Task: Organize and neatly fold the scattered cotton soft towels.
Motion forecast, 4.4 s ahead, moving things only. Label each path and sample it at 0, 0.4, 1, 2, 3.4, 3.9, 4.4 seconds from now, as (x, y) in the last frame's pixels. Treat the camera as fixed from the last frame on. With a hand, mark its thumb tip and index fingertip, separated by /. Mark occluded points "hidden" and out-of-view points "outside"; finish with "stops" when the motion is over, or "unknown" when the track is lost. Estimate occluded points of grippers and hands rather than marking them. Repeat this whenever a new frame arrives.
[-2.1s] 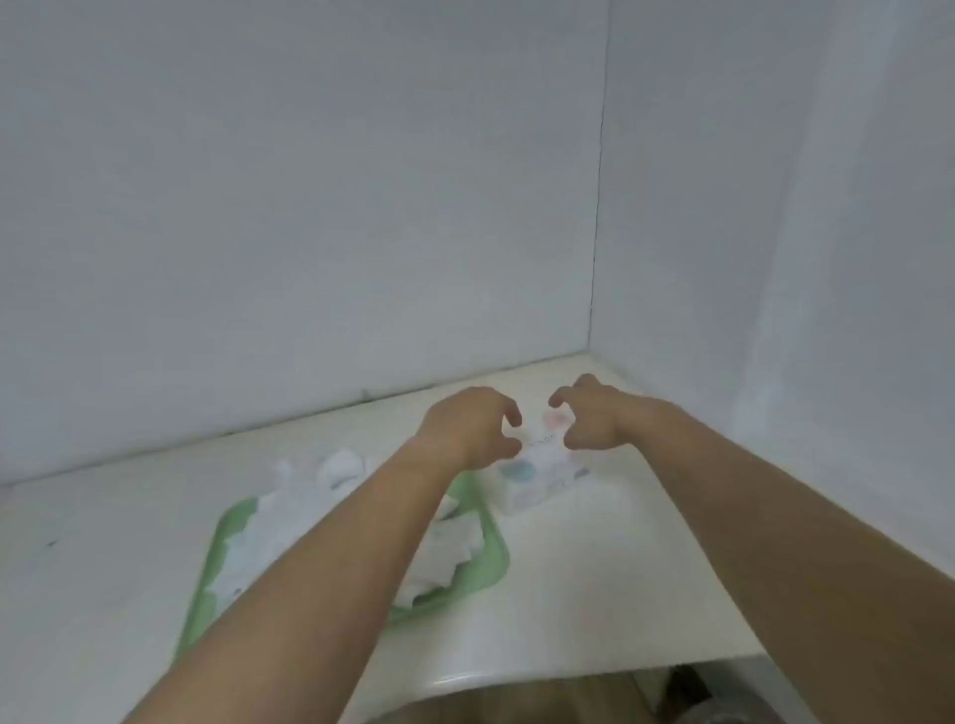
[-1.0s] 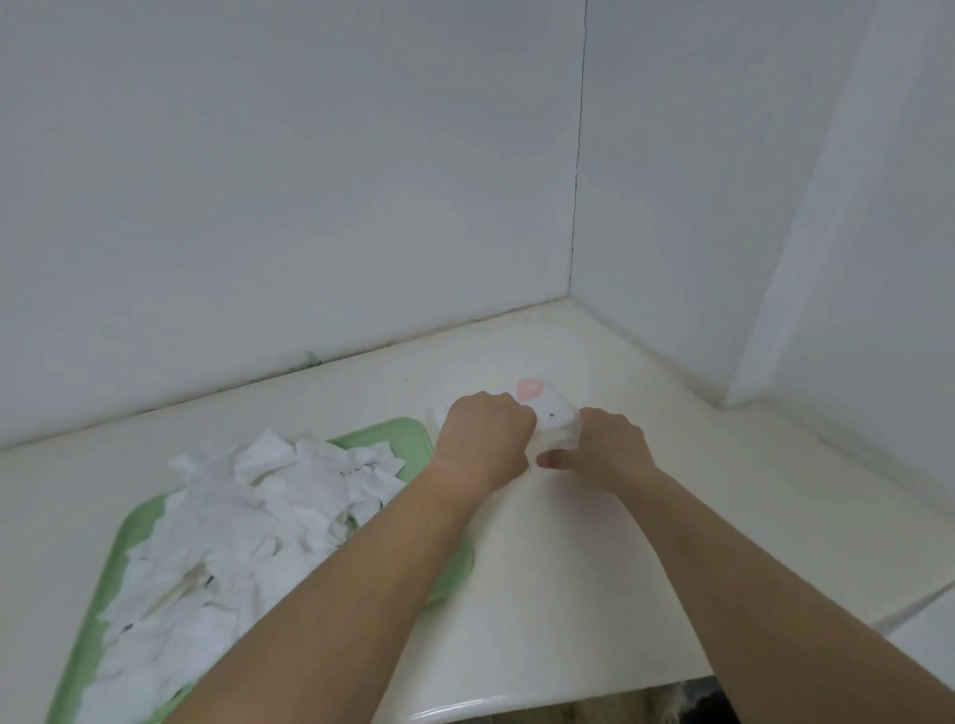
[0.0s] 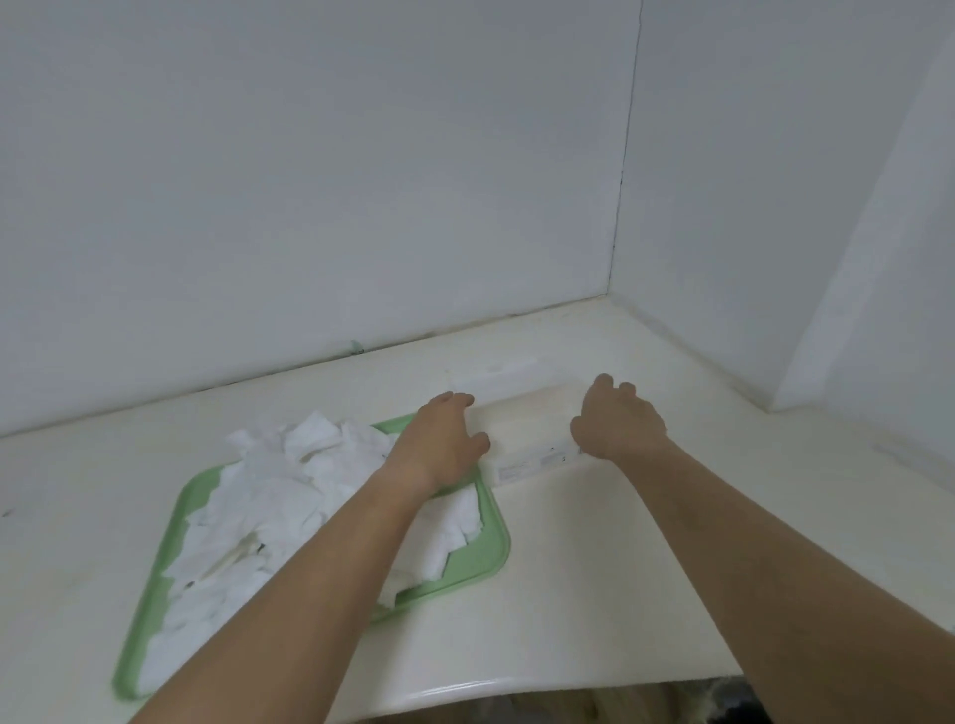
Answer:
stack of white cotton towels: hidden hidden hidden (295, 387) (204, 390) (239, 391) (264, 385)
left hand: (481, 430)/(466, 390) (358, 565)/(329, 550) (305, 601)/(269, 595) (259, 351)/(259, 352) (200, 382)/(198, 378) (247, 380)/(254, 376) (250, 384)/(267, 372)
right hand: (591, 419)/(603, 403) (363, 573)/(369, 496) (323, 598)/(332, 519) (302, 362)/(307, 371) (277, 360)/(264, 360) (254, 357)/(250, 331) (271, 372)/(266, 344)

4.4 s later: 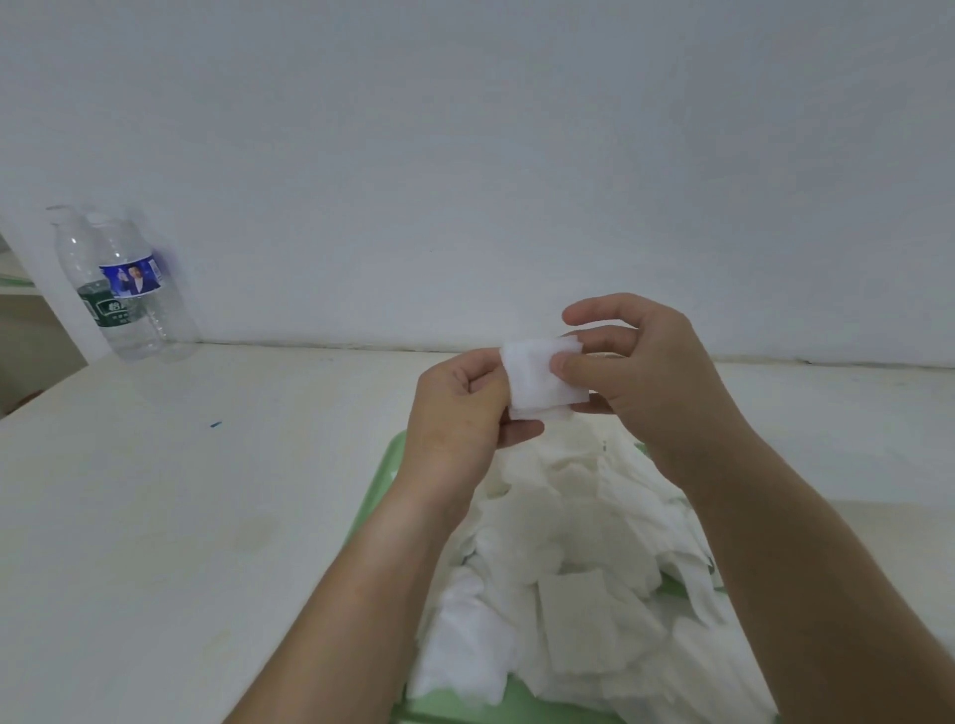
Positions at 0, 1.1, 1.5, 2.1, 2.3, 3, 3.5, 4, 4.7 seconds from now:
stack of white cotton towels: (540, 376) (560, 421) (468, 361) (459, 359) (488, 331) (583, 342) (573, 344) (487, 377) (459, 372)
left hand: (522, 369)/(545, 358) (543, 371)/(566, 415) (463, 352)/(466, 347) (454, 349)/(455, 344) (484, 320)/(488, 317) (576, 341)/(590, 333) (561, 321)/(587, 329) (484, 375)/(490, 359) (454, 367)/(462, 352)
right hand: (558, 360)/(562, 319) (553, 399)/(567, 356) (559, 383)/(550, 382) (543, 383)/(529, 373) (576, 340)/(566, 335) (611, 328)/(585, 306) (580, 330)/(590, 310) (558, 375)/(535, 367) (546, 336)/(534, 339)

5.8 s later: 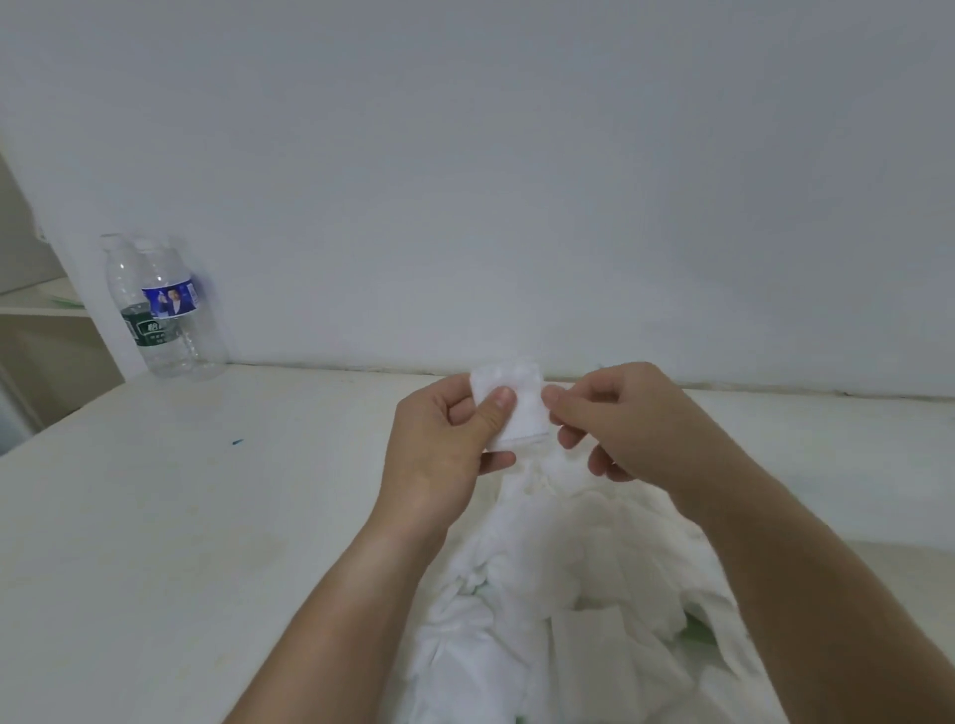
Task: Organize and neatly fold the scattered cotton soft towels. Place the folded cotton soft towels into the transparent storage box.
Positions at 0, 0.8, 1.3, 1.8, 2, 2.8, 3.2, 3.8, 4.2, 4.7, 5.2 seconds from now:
stack of white cotton towels: (510, 402) (510, 416) (501, 412) (532, 402) (535, 406) (616, 421) outside (929, 587) (887, 560) (931, 575) (931, 575)
left hand: (510, 388)/(522, 382) (506, 399)/(520, 401) (498, 394)/(511, 390) (509, 377)/(544, 374) (490, 369)/(546, 385) (610, 421)/(572, 373) (895, 533)/(907, 516) (949, 652)/(951, 661) (943, 649)/(948, 660) (941, 642)/(940, 649) (637, 494)/(655, 512)
right hand: (543, 387)/(553, 421) (550, 489)/(561, 474) (593, 340)/(576, 344) (549, 378)/(539, 373) (547, 382)/(542, 376) (627, 414)/(608, 403) outside (936, 570)/(899, 559) (887, 548)/(876, 531) (953, 530)/(944, 526) (647, 556)/(651, 520)

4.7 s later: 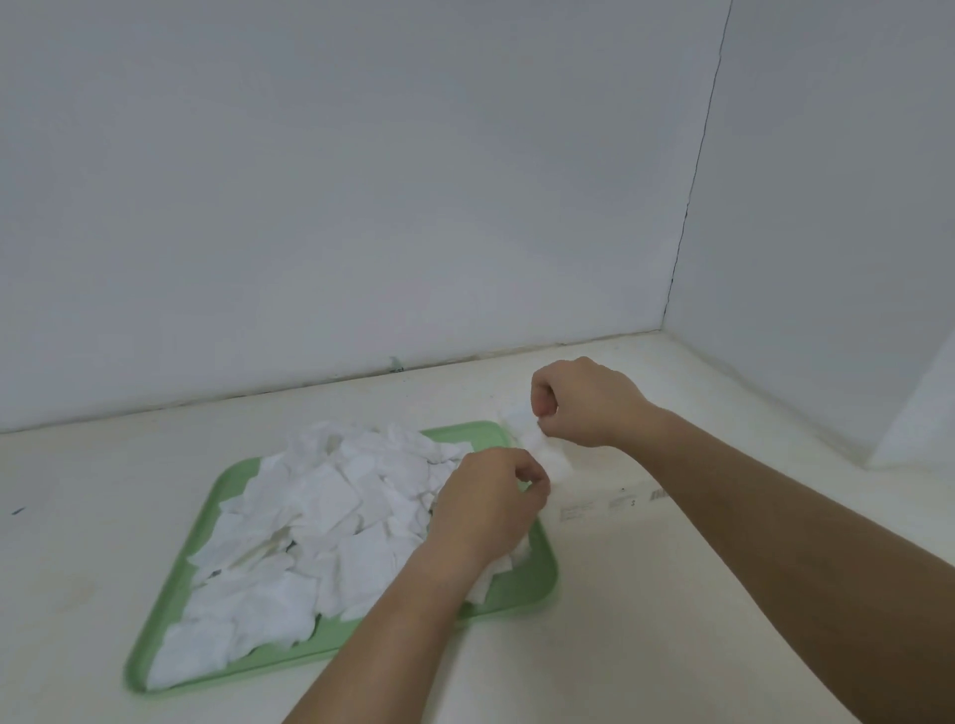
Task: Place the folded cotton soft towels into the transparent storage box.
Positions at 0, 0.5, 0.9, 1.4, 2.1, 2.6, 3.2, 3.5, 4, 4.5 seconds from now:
stack of white cotton towels: hidden hidden hidden (363, 374) (330, 333) (354, 359) (354, 369) (345, 380) (347, 376) (370, 352)
left hand: (542, 476)/(546, 480) (367, 443)/(379, 450) (320, 434)/(328, 443) (347, 363)/(356, 362) (313, 311)/(327, 335) (336, 322)/(357, 352) (351, 379)/(359, 364) (341, 390)/(349, 375) (343, 382)/(352, 370) (365, 363)/(381, 349)
right hand: (553, 416)/(544, 414) (385, 480)/(394, 459) (401, 426)/(406, 436) (372, 349)/(371, 364) (367, 304)/(372, 303) (360, 353)/(359, 329) (377, 340)/(381, 352) (377, 451)/(401, 436) (408, 394)/(401, 400) (396, 336)/(387, 336)

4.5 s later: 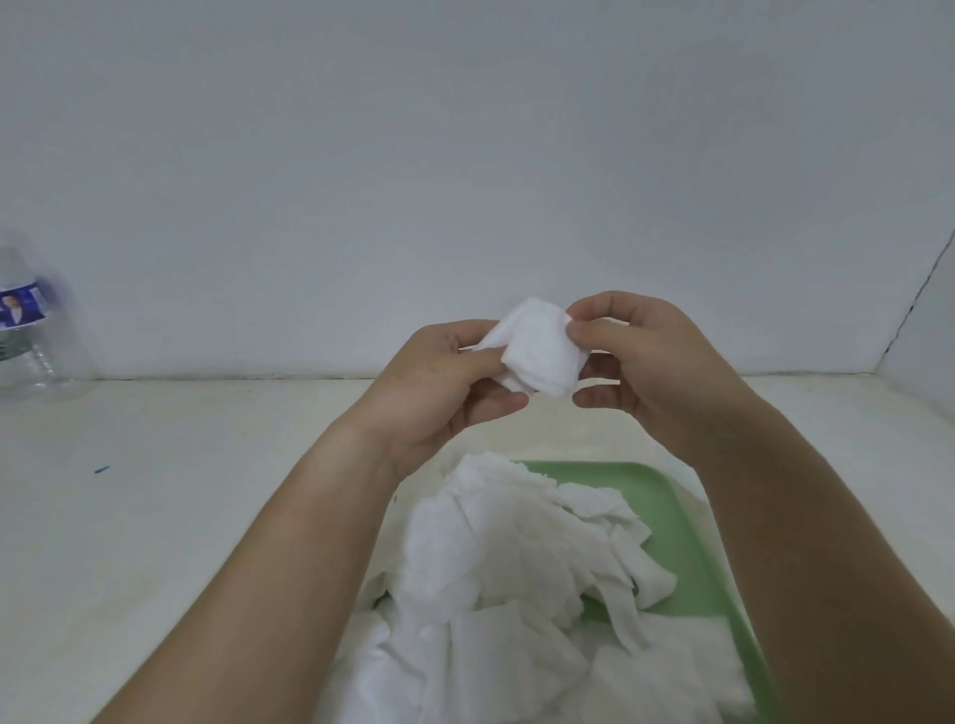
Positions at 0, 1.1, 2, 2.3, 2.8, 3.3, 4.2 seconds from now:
stack of white cotton towels: (525, 348) (534, 344) (525, 340) (504, 329) (524, 334) (528, 334) (529, 343)
left hand: (516, 362)/(537, 346) (504, 362)/(548, 346) (515, 347)/(529, 333) (481, 325)/(495, 311) (517, 327)/(545, 322) (515, 313)/(542, 331) (511, 340)/(531, 326)
right hand: (568, 329)/(557, 328) (556, 329)/(558, 310) (561, 331)/(555, 322) (568, 325)/(554, 322) (560, 323)/(547, 316) (561, 320)/(558, 308) (559, 327)/(551, 307)

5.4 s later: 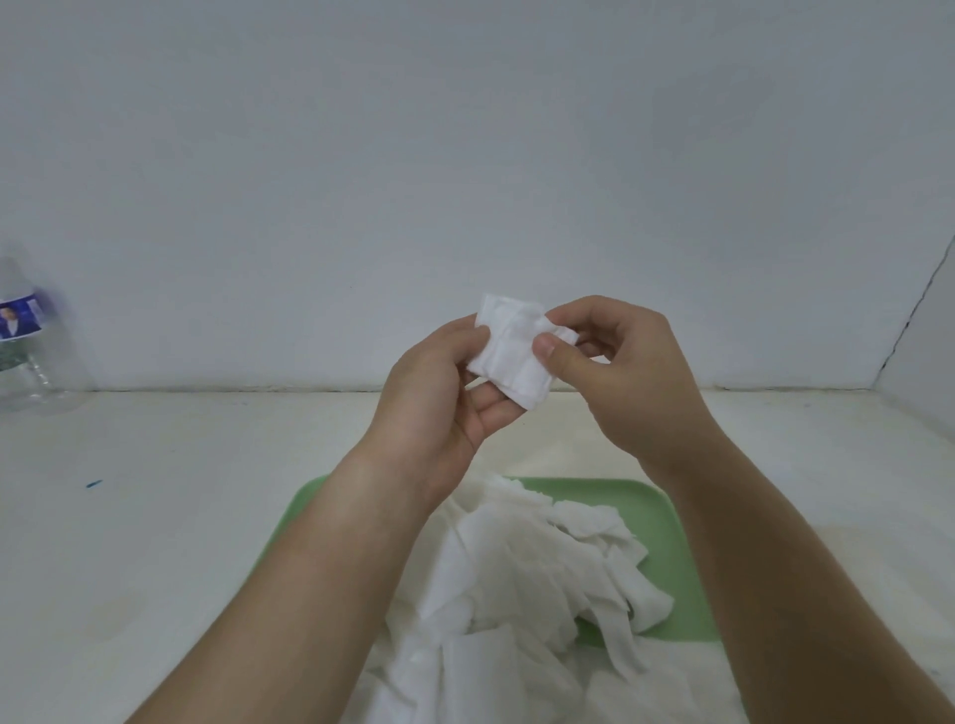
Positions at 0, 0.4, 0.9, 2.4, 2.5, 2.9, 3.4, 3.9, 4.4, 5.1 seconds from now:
stack of white cotton towels: (519, 349) (530, 361) (499, 418) (582, 364) (585, 366) (547, 403) (397, 439) (394, 441) (405, 435) (469, 459)
left hand: (484, 341)/(516, 324) (512, 318)/(551, 349) (502, 421)/(509, 403) (553, 382)/(600, 349) (561, 375)/(612, 359) (594, 387)/(575, 405) (405, 420)/(419, 426) (401, 423)/(412, 424) (403, 421)/(408, 417) (473, 465)/(481, 438)
right hand: (539, 340)/(538, 331) (546, 342)/(558, 333) (598, 413)/(567, 417) (606, 368)/(600, 367) (610, 365)/(604, 363) (563, 398)/(591, 406) (452, 519)/(446, 485) (446, 526)/(431, 529) (484, 483)/(463, 470) (491, 454)/(489, 441)

